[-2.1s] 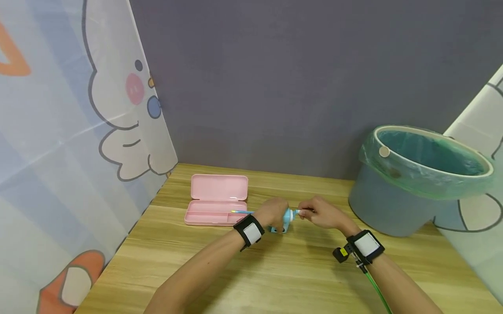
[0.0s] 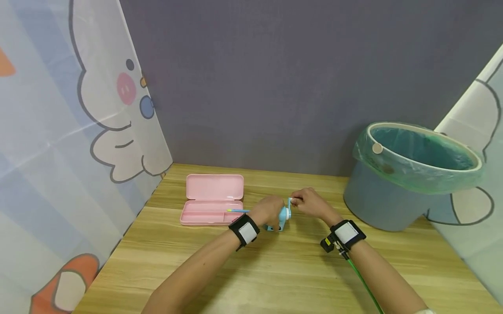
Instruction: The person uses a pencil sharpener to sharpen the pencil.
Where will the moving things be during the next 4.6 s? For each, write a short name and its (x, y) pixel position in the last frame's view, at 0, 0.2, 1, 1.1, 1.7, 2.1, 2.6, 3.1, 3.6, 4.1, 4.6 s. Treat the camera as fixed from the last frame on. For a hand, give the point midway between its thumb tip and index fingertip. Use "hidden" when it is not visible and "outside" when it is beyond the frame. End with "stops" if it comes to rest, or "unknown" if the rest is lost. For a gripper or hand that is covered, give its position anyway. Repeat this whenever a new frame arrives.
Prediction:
right hand: (294, 207) (293, 206) (293, 210) (292, 211) (291, 215) (291, 218) (293, 227) (293, 230) (293, 233) (293, 239) (296, 238)

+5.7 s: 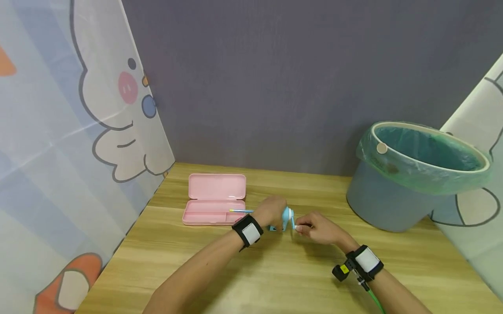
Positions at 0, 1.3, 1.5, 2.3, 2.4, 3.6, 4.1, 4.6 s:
right hand: (302, 235) (300, 224) (301, 222) (300, 213) (300, 212) (296, 206) (295, 209) (295, 211)

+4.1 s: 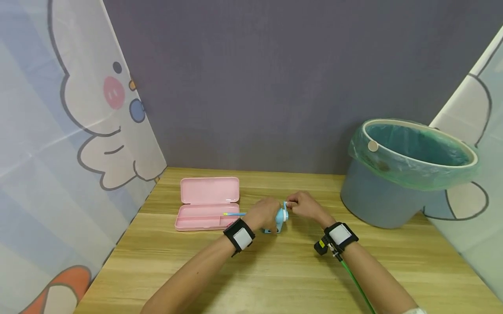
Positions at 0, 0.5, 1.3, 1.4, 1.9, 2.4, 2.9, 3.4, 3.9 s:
right hand: (289, 210) (289, 212) (286, 223) (288, 226) (290, 229) (291, 233) (292, 241) stops

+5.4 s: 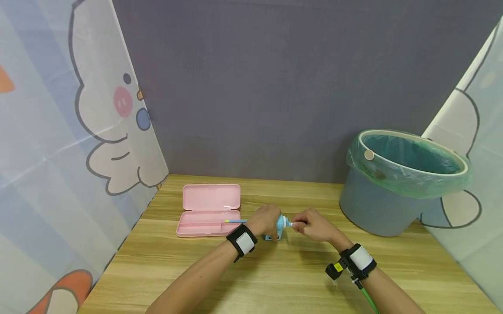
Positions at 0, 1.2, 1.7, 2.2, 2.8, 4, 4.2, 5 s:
right hand: (297, 232) (294, 217) (291, 214) (290, 223) (290, 228) (292, 244) (292, 245) (296, 245)

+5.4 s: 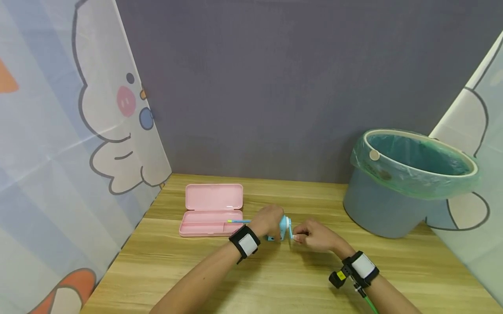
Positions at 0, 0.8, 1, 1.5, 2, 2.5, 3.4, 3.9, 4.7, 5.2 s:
right hand: (301, 245) (301, 238) (300, 235) (300, 228) (299, 226) (296, 223) (294, 215) (293, 213) (291, 219) (289, 221)

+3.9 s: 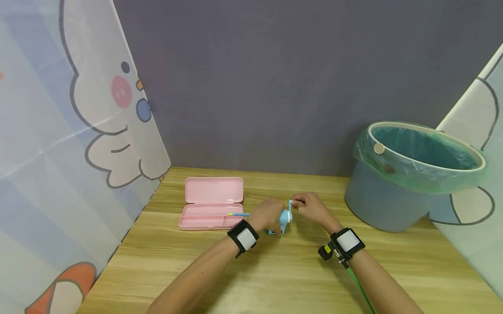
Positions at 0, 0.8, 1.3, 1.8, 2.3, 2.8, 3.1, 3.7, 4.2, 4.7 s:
right hand: (294, 207) (292, 214) (291, 216) (291, 224) (294, 232) (295, 235) (295, 236) (297, 242) (299, 242) (300, 238)

